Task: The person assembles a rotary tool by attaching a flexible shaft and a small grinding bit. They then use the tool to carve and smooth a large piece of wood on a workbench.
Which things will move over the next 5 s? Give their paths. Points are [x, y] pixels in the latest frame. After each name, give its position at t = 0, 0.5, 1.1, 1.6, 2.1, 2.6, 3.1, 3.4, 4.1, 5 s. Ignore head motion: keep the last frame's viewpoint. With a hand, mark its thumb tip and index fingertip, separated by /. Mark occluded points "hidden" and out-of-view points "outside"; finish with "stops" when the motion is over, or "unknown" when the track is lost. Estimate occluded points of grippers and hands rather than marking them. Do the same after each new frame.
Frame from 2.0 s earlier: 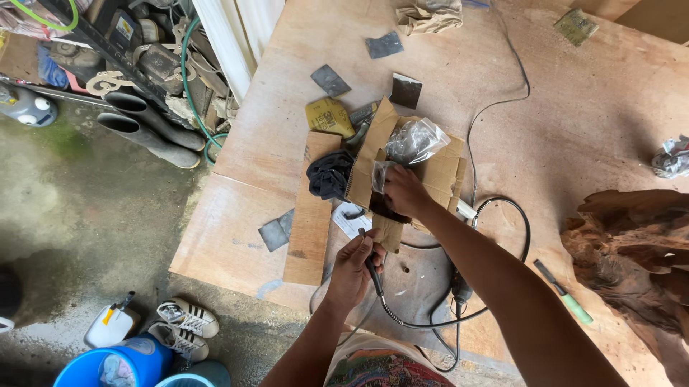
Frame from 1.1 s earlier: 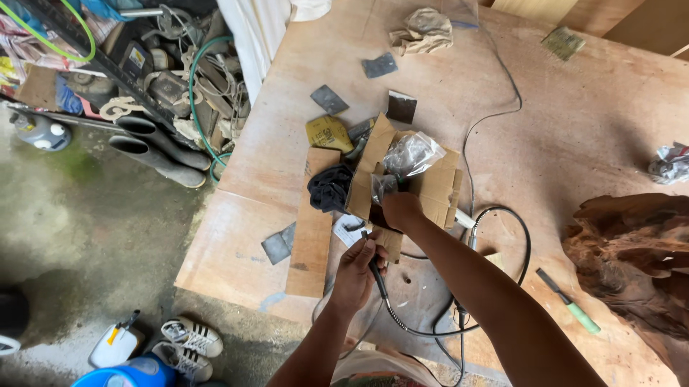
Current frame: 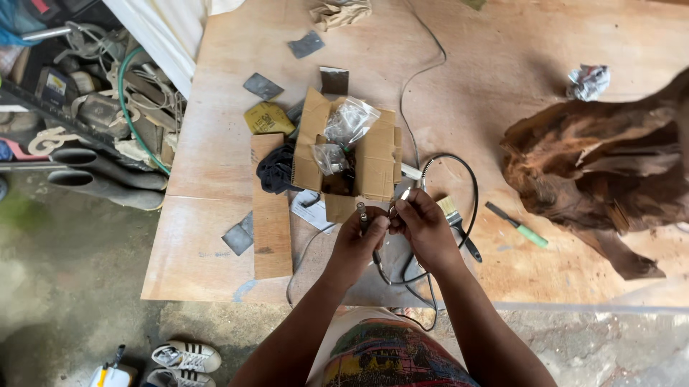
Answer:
black flexible shaft handpiece: [365, 224] [372, 226] [387, 239] [392, 240] [391, 234] [394, 230] [396, 232] [399, 234] [392, 229] [363, 238]
thin L-shaped metal locking pin: [391, 212] [409, 220] [413, 234] [422, 238] [413, 231] [411, 226] [418, 230] [411, 228] hidden [351, 232]
small flat metal wrench: [405, 195] [447, 205] [434, 225] [437, 234] [439, 236] [440, 238] [434, 241] hidden hidden hidden
thin metal carving bit: [360, 204] [365, 211] [383, 221] [384, 205] [383, 196] [386, 192] [389, 193] [393, 196] [392, 191] [356, 210]
left hand: [384, 218]/[387, 220] [396, 222]/[395, 231] [410, 237]/[407, 229] [384, 222]/[392, 215] [384, 213]/[392, 207] [390, 208]/[391, 201] [392, 207]/[391, 203] [395, 210]/[393, 207] [389, 206]/[400, 205] [354, 224]/[365, 217]
right hand: [399, 201]/[400, 209] [440, 211]/[445, 211] [430, 226]/[414, 233] [427, 233]/[425, 235] [426, 228]/[420, 228] [421, 226]/[421, 224] [412, 228]/[412, 226] [412, 234]/[410, 230] [397, 220]/[395, 210] [350, 303]/[351, 293]

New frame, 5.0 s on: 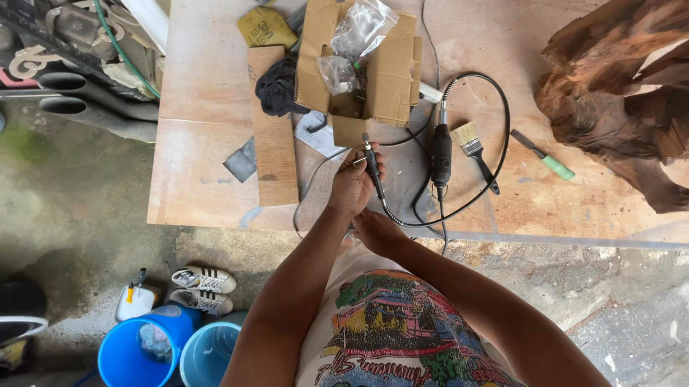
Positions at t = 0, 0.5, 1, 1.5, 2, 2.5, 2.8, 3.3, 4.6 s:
black flexible shaft handpiece: [372, 167] [377, 161] [412, 144] [427, 140] [416, 144] [420, 145] [417, 145] [422, 146] [430, 167]
thin L-shaped metal locking pin: [360, 160] [366, 156] [401, 138] [416, 137] [400, 131] [403, 130] [403, 129] [401, 144] [414, 161]
small flat metal wrench: hidden hidden [449, 137] [454, 127] [445, 140] [442, 132] [439, 132] [438, 142] [453, 167]
thin metal carving bit: [365, 137] [371, 130] [422, 109] [437, 107] [428, 112] [432, 115] [431, 116] [433, 128] hidden
left hand: [363, 151]/[375, 145] [366, 146]/[382, 141] [406, 127]/[417, 121] [429, 138]/[437, 112] [415, 130]/[423, 127] [421, 129]/[424, 132] [418, 126]/[421, 125] [426, 145]/[423, 148] [433, 156]/[431, 196]
right hand: [357, 234]/[358, 224] [361, 235]/[364, 231] [468, 129]/[484, 117] [462, 129]/[470, 122] [456, 130]/[476, 110] [435, 145]/[439, 141] [445, 144]/[447, 141] [441, 148]/[441, 145] [437, 131]/[422, 138]

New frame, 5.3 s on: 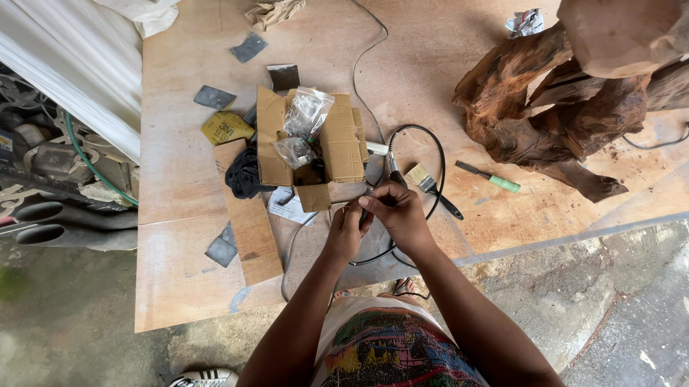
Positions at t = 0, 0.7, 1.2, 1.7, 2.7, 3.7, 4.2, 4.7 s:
black flexible shaft handpiece: [364, 215] [368, 218] [369, 222] [364, 220] [361, 219] [341, 228] [315, 237] [315, 234]
thin metal carving bit: hidden hidden hidden hidden hidden [365, 193] [330, 173] hidden
left hand: [362, 199]/[367, 226] [365, 209]/[373, 226] [365, 206]/[374, 229] [361, 205]/[368, 232] [357, 202]/[364, 226] [335, 215]/[349, 235] [303, 223]/[325, 227] [305, 219]/[326, 224]
right hand: [355, 202]/[364, 204] [360, 217]/[366, 210] [367, 213]/[370, 198] [365, 205]/[362, 195] [367, 216]/[354, 198] [370, 184]/[365, 177] [331, 165]/[329, 160] [349, 186]/[347, 188]

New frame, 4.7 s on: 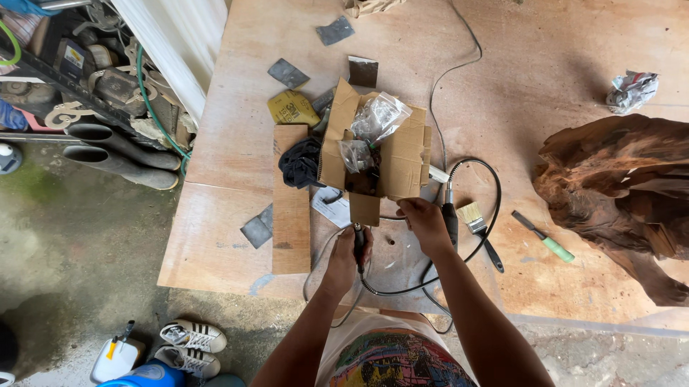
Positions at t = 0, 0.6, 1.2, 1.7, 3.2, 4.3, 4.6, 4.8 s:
black flexible shaft handpiece: [358, 245] [368, 256] [369, 254] [356, 241] [391, 265] [391, 258] stops
left hand: [354, 228]/[372, 238] [358, 239]/[376, 238] [360, 234]/[383, 249] [349, 221]/[371, 236] [425, 273]/[428, 231] [433, 260]/[433, 255] [433, 257]/[429, 257] [433, 255]/[428, 258]
right hand: [402, 203]/[398, 204] [396, 189]/[393, 185] [381, 178]/[372, 175] [377, 174]/[375, 177] [435, 258]/[442, 256] [436, 271]/[445, 268] stops

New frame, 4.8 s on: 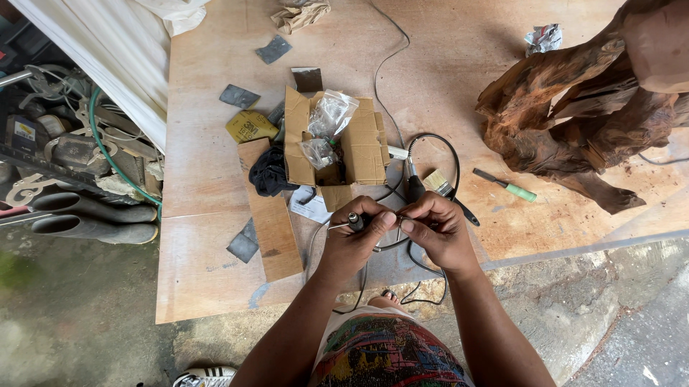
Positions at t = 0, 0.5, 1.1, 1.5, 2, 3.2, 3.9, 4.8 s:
black flexible shaft handpiece: [356, 223] [360, 226] [357, 223] [360, 222] [360, 223] [328, 228] [335, 218] [386, 223]
thin L-shaped metal locking pin: [338, 226] [342, 228] [340, 226] [344, 225] [342, 225] [316, 236] [322, 225] [378, 237]
dark grinding disc on a mandrel: [399, 218] [402, 215] [399, 215] [401, 215] [400, 213] [359, 225] [379, 211] [394, 193]
left hand: [393, 211]/[390, 215] [398, 217]/[401, 218] [385, 221]/[388, 219] [394, 215]/[398, 211] [395, 217]/[395, 209] [351, 216]/[353, 220] [360, 217]/[345, 213] [394, 233]/[404, 207]
right hand: [401, 224]/[408, 220] [408, 211]/[407, 222] [406, 210]/[404, 217] [408, 210]/[404, 216] [404, 208]/[400, 213] [360, 228]/[363, 225] [386, 211]/[379, 210] [404, 197]/[402, 194]

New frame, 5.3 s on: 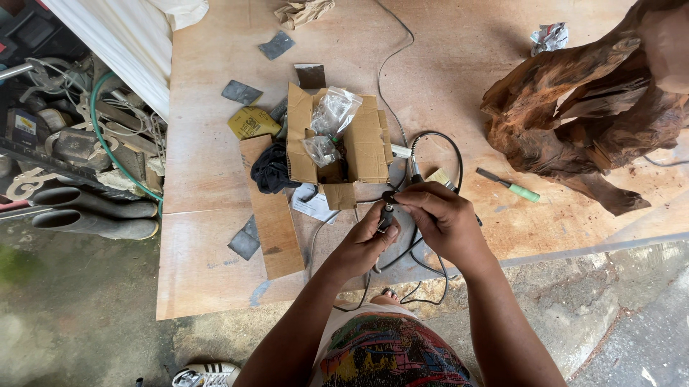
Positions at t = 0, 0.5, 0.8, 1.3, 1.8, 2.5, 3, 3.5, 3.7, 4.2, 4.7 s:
black flexible shaft handpiece: [385, 218] [375, 208] [380, 211] [369, 212] [364, 213] [365, 210] [366, 210] [364, 209] [365, 209] [363, 204] [369, 214]
thin L-shaped metal locking pin: [380, 231] [372, 222] [366, 216] [358, 206] [352, 210] [353, 209] hidden hidden hidden hidden [357, 212]
small flat metal wrench: hidden hidden hidden hidden [409, 190] [381, 198] [377, 195] [376, 195] [375, 197] [383, 196] [390, 195]
dark grinding disc on a mandrel: [390, 197] [371, 176] [377, 177] [363, 181] [362, 186] [362, 185] [365, 184] [362, 183] [365, 185] [364, 186] [369, 192]
left hand: [393, 228]/[401, 206] [361, 182]/[384, 168] [371, 187]/[389, 184] [359, 186]/[383, 192] [349, 183]/[374, 211] [353, 187]/[370, 213] [354, 182]/[374, 208] [352, 184]/[372, 208] [353, 184]/[373, 208] [347, 183]/[364, 207] [360, 191]/[375, 219]
right hand: [407, 199]/[395, 196] [385, 216]/[380, 206] [378, 216]/[374, 205] [425, 202]/[408, 193] [406, 196]/[400, 183] [394, 201]/[392, 196] [389, 197]/[385, 192] [387, 195]/[382, 191] [384, 195]/[381, 192] [353, 218]/[350, 214] [400, 179]/[398, 184]

